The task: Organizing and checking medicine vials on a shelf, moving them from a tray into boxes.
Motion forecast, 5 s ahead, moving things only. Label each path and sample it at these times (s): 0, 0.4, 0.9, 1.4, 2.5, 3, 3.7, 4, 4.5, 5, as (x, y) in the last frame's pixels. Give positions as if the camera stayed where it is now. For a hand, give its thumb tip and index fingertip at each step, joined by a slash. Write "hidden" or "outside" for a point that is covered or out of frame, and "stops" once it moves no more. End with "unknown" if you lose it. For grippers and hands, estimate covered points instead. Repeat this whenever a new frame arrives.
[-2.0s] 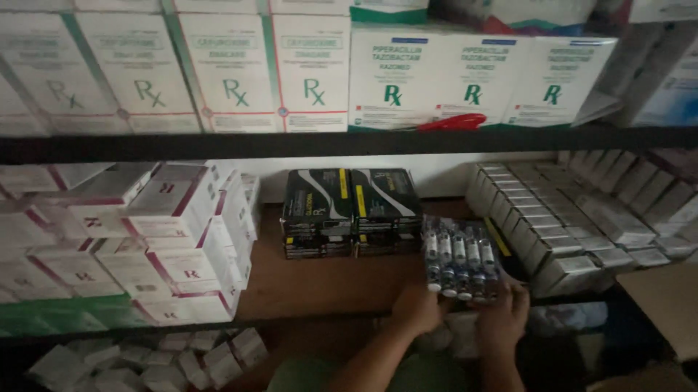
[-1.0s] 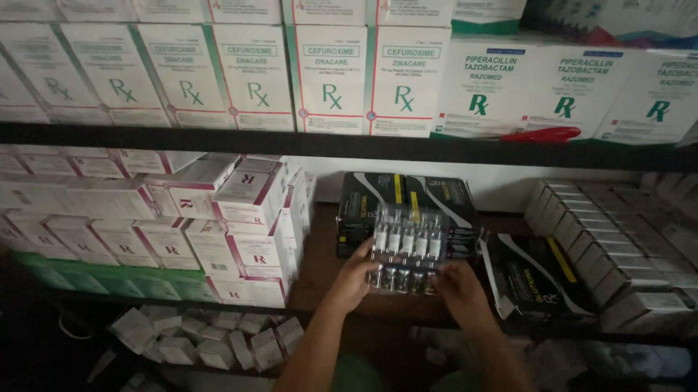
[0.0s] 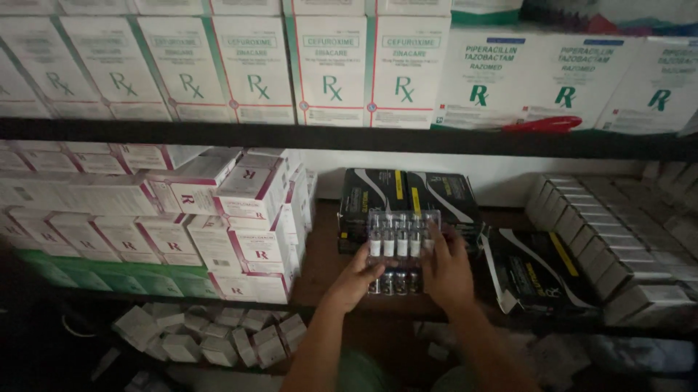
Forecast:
clear plastic tray of ampoules and vials: (402, 250) (405, 246) (405, 250) (401, 244) (399, 233) (389, 214) (382, 211) (382, 216) stops
glass ampoule with white label: (429, 245) (430, 240) (432, 245) (427, 238) (426, 228) (417, 208) (411, 205) (413, 211) (410, 219) (415, 217)
glass ampoule with white label: (416, 246) (416, 242) (418, 246) (414, 239) (412, 229) (403, 210) (397, 208) (400, 214) stops
glass ampoule with white label: (402, 246) (403, 242) (405, 245) (401, 239) (398, 228) (389, 210) (383, 208) (387, 214) stops
left hand: (387, 265)/(382, 238) (386, 261)/(382, 233) (387, 261)/(380, 238) (384, 261)/(375, 235) (381, 248)/(380, 227) (363, 225)/(363, 219) (373, 232)/(356, 220) (389, 257)/(371, 232) (385, 258)/(371, 235) (383, 260)/(371, 235)
right hand: (423, 252)/(434, 222) (426, 251)/(439, 222) (429, 254)/(437, 228) (427, 249)/(431, 223) (422, 239)/(434, 214) (415, 216)/(424, 190) (408, 216)/(419, 195) (408, 220)/(419, 197) (405, 233)/(405, 217) (413, 224)/(422, 208)

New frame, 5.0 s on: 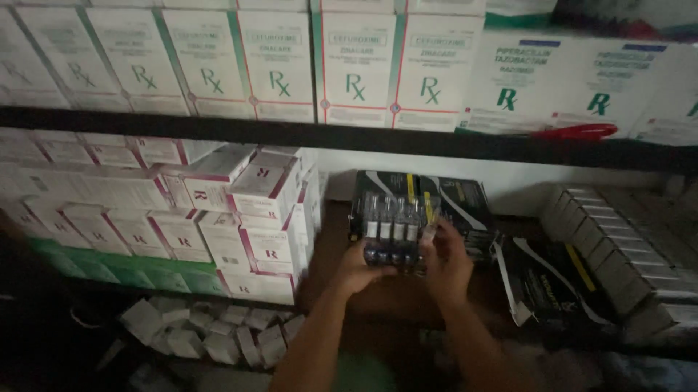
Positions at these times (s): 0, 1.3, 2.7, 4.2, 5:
glass ampoule with white label: (412, 231) (411, 236) (403, 241) stops
left hand: (393, 273)/(381, 246) (391, 265)/(380, 248) (397, 255)/(401, 227) (394, 253)/(398, 229) (395, 258)/(396, 234)
right hand: (426, 238)/(437, 222) (415, 251)/(426, 225) (406, 260)/(411, 237) stops

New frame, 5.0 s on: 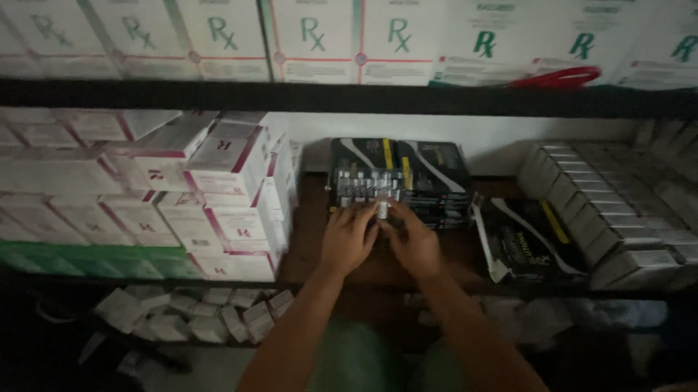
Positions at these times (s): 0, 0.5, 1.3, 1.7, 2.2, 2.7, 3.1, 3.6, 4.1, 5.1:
left hand: (375, 226)/(375, 201) (372, 229)/(379, 207) (377, 246)/(390, 212) (382, 251)/(388, 221) (381, 257)/(377, 233) (381, 259)/(378, 231) (377, 248)/(377, 213) (371, 236)/(369, 194) (376, 232)/(379, 191) (380, 231)/(378, 209)
right hand: (384, 223)/(390, 198) (385, 225)/(395, 200) (402, 209)/(415, 193) (401, 210)/(404, 201) (392, 204)/(395, 184) (381, 205)/(389, 191) (385, 213)/(394, 201) (373, 225)/(380, 199) (384, 223)/(393, 195) (389, 224)/(391, 203)

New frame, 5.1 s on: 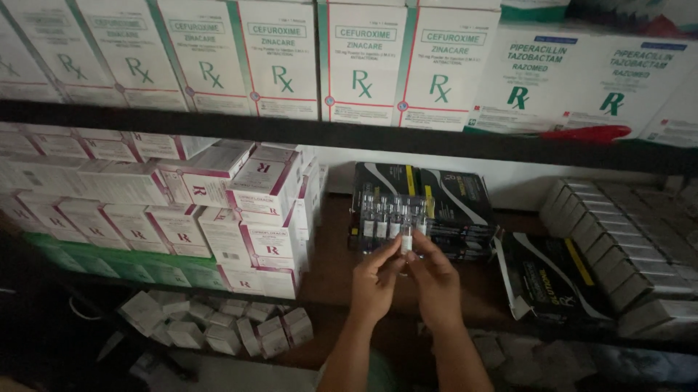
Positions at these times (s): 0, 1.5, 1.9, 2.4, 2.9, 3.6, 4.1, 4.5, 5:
glass ampoule with white label: (407, 242) (416, 246) (415, 231) (418, 220) hidden hidden hidden hidden hidden
left hand: (403, 261)/(402, 239) (405, 263)/(408, 243) (407, 254)/(410, 223) (402, 254)/(408, 222) (405, 255)/(410, 241) (398, 248)/(393, 211) (399, 252)/(397, 216) (394, 246)/(396, 217) (395, 245)/(399, 219)
right hand: (412, 255)/(414, 234) (416, 261)/(427, 232) (426, 236)/(428, 215) (421, 237)/(421, 208) (416, 240)/(418, 211) (410, 244)/(414, 219) (408, 244)/(411, 217) (412, 258)/(407, 222) (405, 257)/(411, 222)

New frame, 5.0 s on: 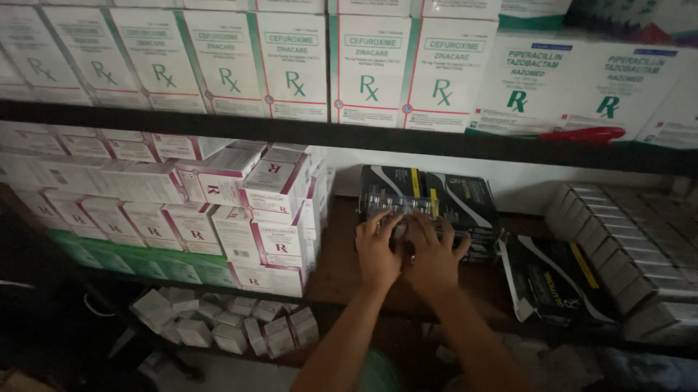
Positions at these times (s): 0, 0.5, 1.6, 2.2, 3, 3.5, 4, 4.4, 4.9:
glass ampoule with white label: (400, 229) (412, 231) (408, 246) (409, 239) stops
left hand: (398, 242)/(401, 216) (402, 240)/(405, 222) (399, 245)/(407, 234) (403, 249)/(404, 235) (405, 248)/(413, 244) (405, 249)/(407, 245) stops
right hand: (407, 254)/(414, 220) (414, 256)/(416, 225) (402, 265)/(414, 237) stops

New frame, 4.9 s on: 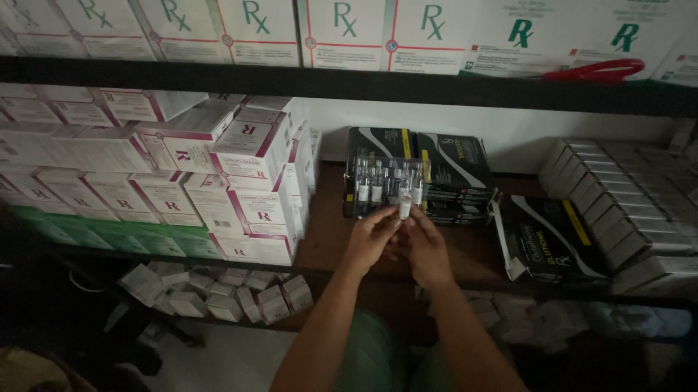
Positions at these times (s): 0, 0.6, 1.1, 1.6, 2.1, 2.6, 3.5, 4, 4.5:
left hand: (399, 222)/(399, 208) (396, 221)/(403, 210) (394, 221)/(403, 212) (400, 223)/(400, 215) (400, 223)/(401, 216) (401, 223)/(400, 216) (395, 219)/(403, 215) (399, 221)/(397, 210) (390, 221)/(387, 195)
right hand: (407, 221)/(403, 206) (404, 221)/(404, 202) (404, 225)/(407, 204) (407, 223)/(407, 207) (411, 221)/(405, 210) (413, 222)/(405, 211) (407, 225)/(408, 208) (406, 223)/(406, 207) (398, 204)/(405, 193)

